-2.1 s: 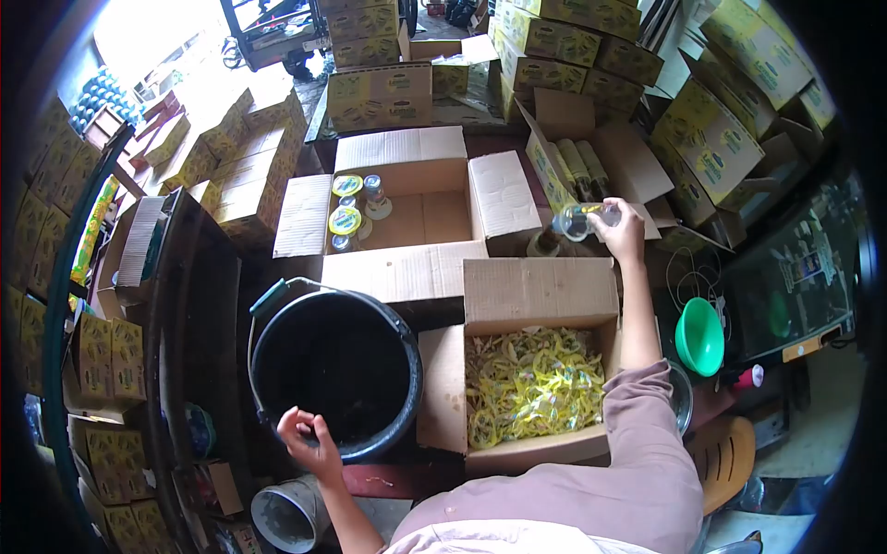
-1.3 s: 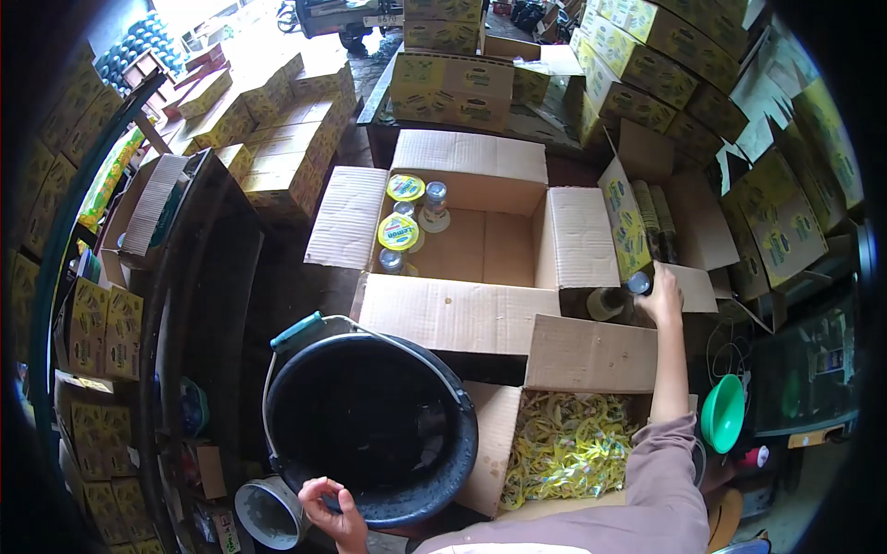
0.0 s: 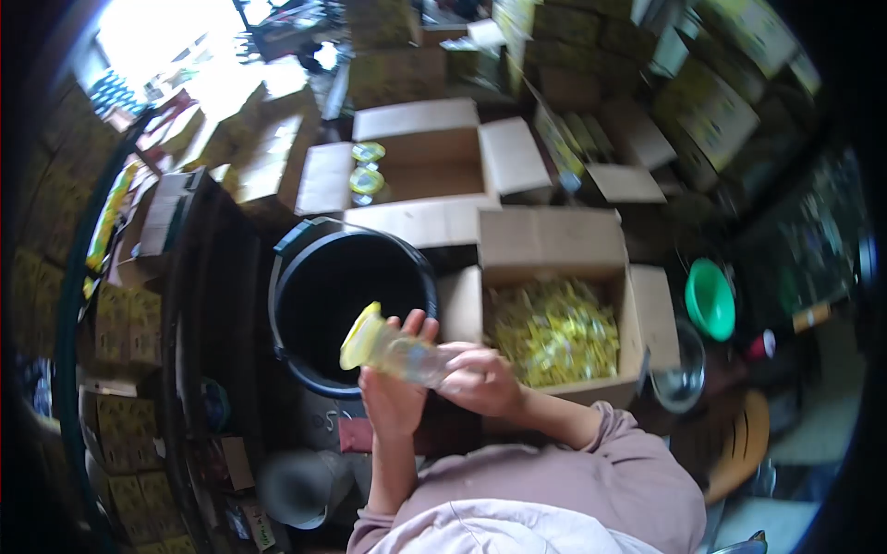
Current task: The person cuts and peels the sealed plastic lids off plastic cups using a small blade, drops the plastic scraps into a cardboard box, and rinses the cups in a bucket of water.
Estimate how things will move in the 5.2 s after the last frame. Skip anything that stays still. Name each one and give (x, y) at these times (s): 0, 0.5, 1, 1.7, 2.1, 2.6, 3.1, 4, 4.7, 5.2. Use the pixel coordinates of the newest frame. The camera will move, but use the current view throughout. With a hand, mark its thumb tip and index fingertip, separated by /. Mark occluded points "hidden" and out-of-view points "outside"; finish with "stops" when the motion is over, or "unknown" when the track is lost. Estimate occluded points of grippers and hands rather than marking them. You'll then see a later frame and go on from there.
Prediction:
clear plastic cup with yellow rim: (402, 355) (333, 325) (356, 323) (367, 326) (368, 325) (370, 325) (371, 324) (371, 321) (381, 326) (384, 326)
small metal blade: (643, 368) (643, 368) (650, 362) (348, 337) (348, 341) (350, 342) (352, 343) (378, 360) (367, 342) (373, 341)
yellow plastic film lid: (362, 335) (309, 312) (358, 317) (367, 322) (369, 320) (371, 320) (373, 320) (371, 317) (383, 322) (386, 323)
left hand: (362, 363)/(393, 317) (344, 332)/(326, 312) (380, 344)/(340, 319) (376, 339)/(323, 327) (379, 342)/(325, 328) (381, 343)/(327, 328) (382, 343)/(328, 327) (382, 345)/(334, 322) (389, 357)/(356, 320) (393, 359)/(359, 319)
right hand: (435, 390)/(445, 382) (653, 372)/(662, 377) (646, 371)/(656, 366) (380, 354)/(361, 335) (379, 357)/(355, 346) (382, 357)/(357, 344) (381, 360)/(360, 347) (421, 374)/(398, 359) (395, 337)/(369, 345) (399, 333)/(374, 341)

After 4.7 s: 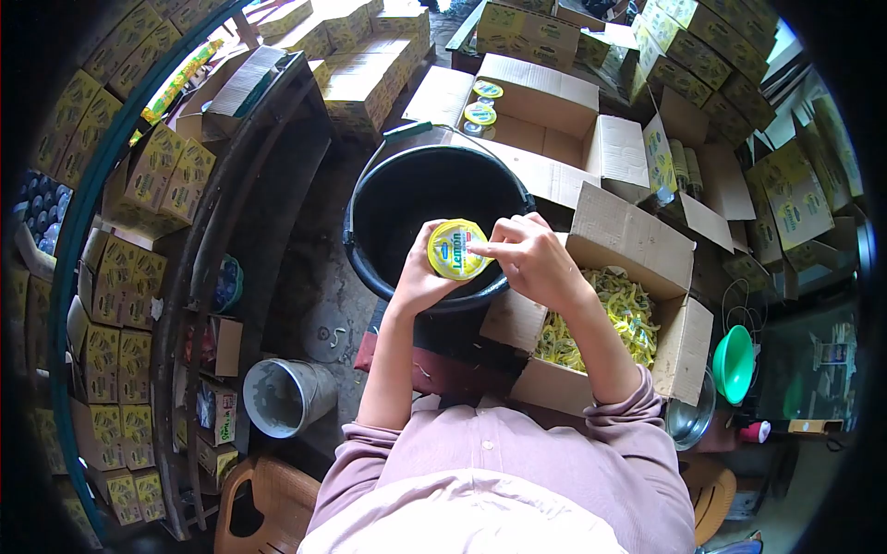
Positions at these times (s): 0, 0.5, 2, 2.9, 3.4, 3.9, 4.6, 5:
clear plastic cup with yellow rim: (456, 252) (459, 254) (398, 230) (379, 205) (402, 217) (449, 257) (453, 274) (451, 265)
small metal blade: (475, 249) (479, 251) (561, 291) (615, 344) (658, 370) (695, 385) (712, 369) (714, 368)
yellow plastic film lid: (457, 249) (461, 252) hidden (441, 216) (449, 216) (458, 255) (462, 270) (459, 263)
left hand: (479, 277)/(458, 227) (482, 281)/(462, 227) (433, 250)/(445, 218) (419, 216)/(422, 192) (442, 235)/(429, 198) (468, 246)/(437, 254) (469, 288)/(431, 266) (463, 286)/(429, 261)
right hand: (501, 256)/(474, 253) (504, 255)/(478, 253) (584, 311)/(575, 294) (629, 363)/(631, 346) (668, 387)/(671, 373) (700, 395)/(704, 383) (716, 380)/(719, 371) (718, 378)/(721, 369)

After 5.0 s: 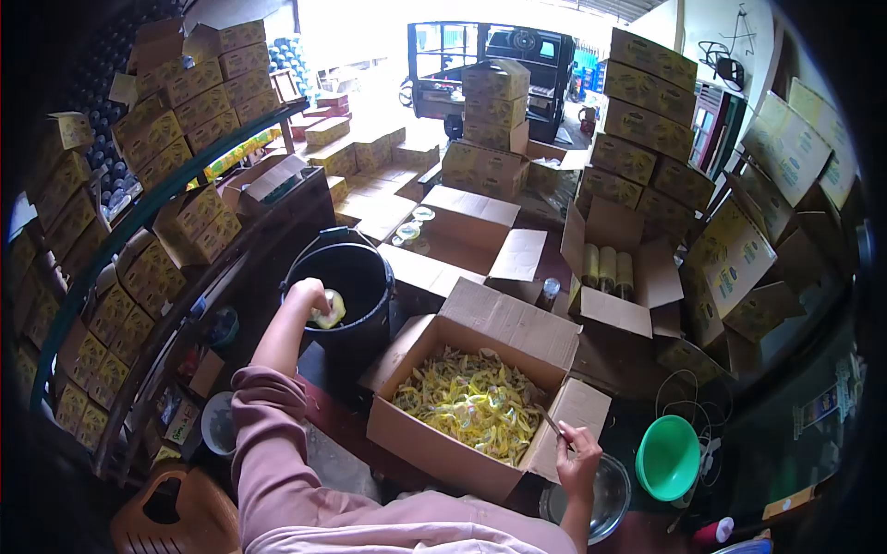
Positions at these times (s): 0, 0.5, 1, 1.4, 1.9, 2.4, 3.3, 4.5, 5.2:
clear plastic cup with yellow rim: (326, 309) (322, 314) (321, 307) (331, 306) (444, 345) (466, 373) (475, 374) (487, 387) (493, 395)
small metal blade: (553, 425) (556, 423) (556, 424) (551, 419) (527, 371) (494, 368) (502, 369) (512, 379) (514, 382)
yellow plastic film lid: (331, 309) (329, 313) (326, 307) (339, 304) (452, 339) (476, 369) (485, 368) (497, 377) (502, 387)
left hand: (327, 321)/(316, 305) (326, 329)/(312, 315) (331, 319)/(315, 295) (337, 324)/(322, 303) (453, 368)/(441, 331) (469, 394)/(463, 346) (475, 392)/(472, 346) (495, 407)/(491, 365) (495, 424)/(503, 381)
right hand: (565, 439)/(562, 425) (570, 441)/(568, 427) (568, 438)/(566, 424) (564, 436)/(562, 422) (539, 392)/(539, 374) (529, 375)/(518, 366) (528, 380)/(524, 369) (525, 387)/(524, 358) (525, 389)/(525, 359)

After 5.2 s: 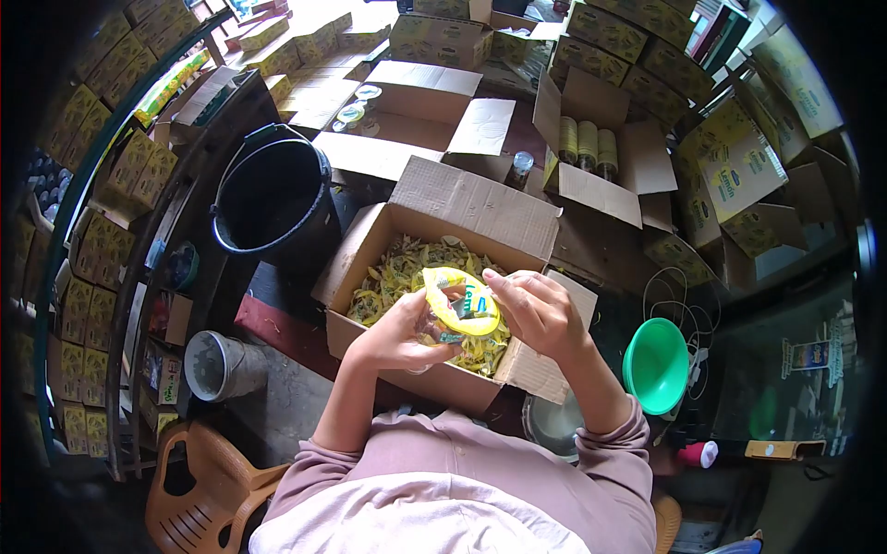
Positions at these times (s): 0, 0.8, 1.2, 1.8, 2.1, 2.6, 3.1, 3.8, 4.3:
clear plastic cup with yellow rim: (452, 312) (457, 329) (459, 307) (465, 327) (460, 350) (472, 297) (469, 307) (466, 350) (436, 323)
small metal blade: (477, 299) (479, 298) (479, 283) (487, 298) (486, 304) (487, 280) (492, 288) (483, 309) (519, 275)
yellow plastic film lid: (463, 301) (472, 304) (466, 295) (475, 313) (474, 332) (483, 286) (476, 297) (482, 334) (519, 282)
left hand: (457, 351)/(464, 291) (439, 367)/(483, 328) (472, 345)/(470, 283) (469, 362)/(483, 329) (459, 388)/(476, 375) (475, 330)/(464, 259) (474, 341)/(480, 290) (446, 385)/(497, 363) (429, 362)/(467, 310)
right hand: (493, 305)/(489, 269) (501, 291)/(497, 259) (509, 277)/(501, 252) (498, 307)/(494, 273) (491, 316)/(490, 285) (511, 282)/(504, 250) (504, 296)/(501, 265) (483, 324)/(492, 289) (533, 273)/(528, 265)

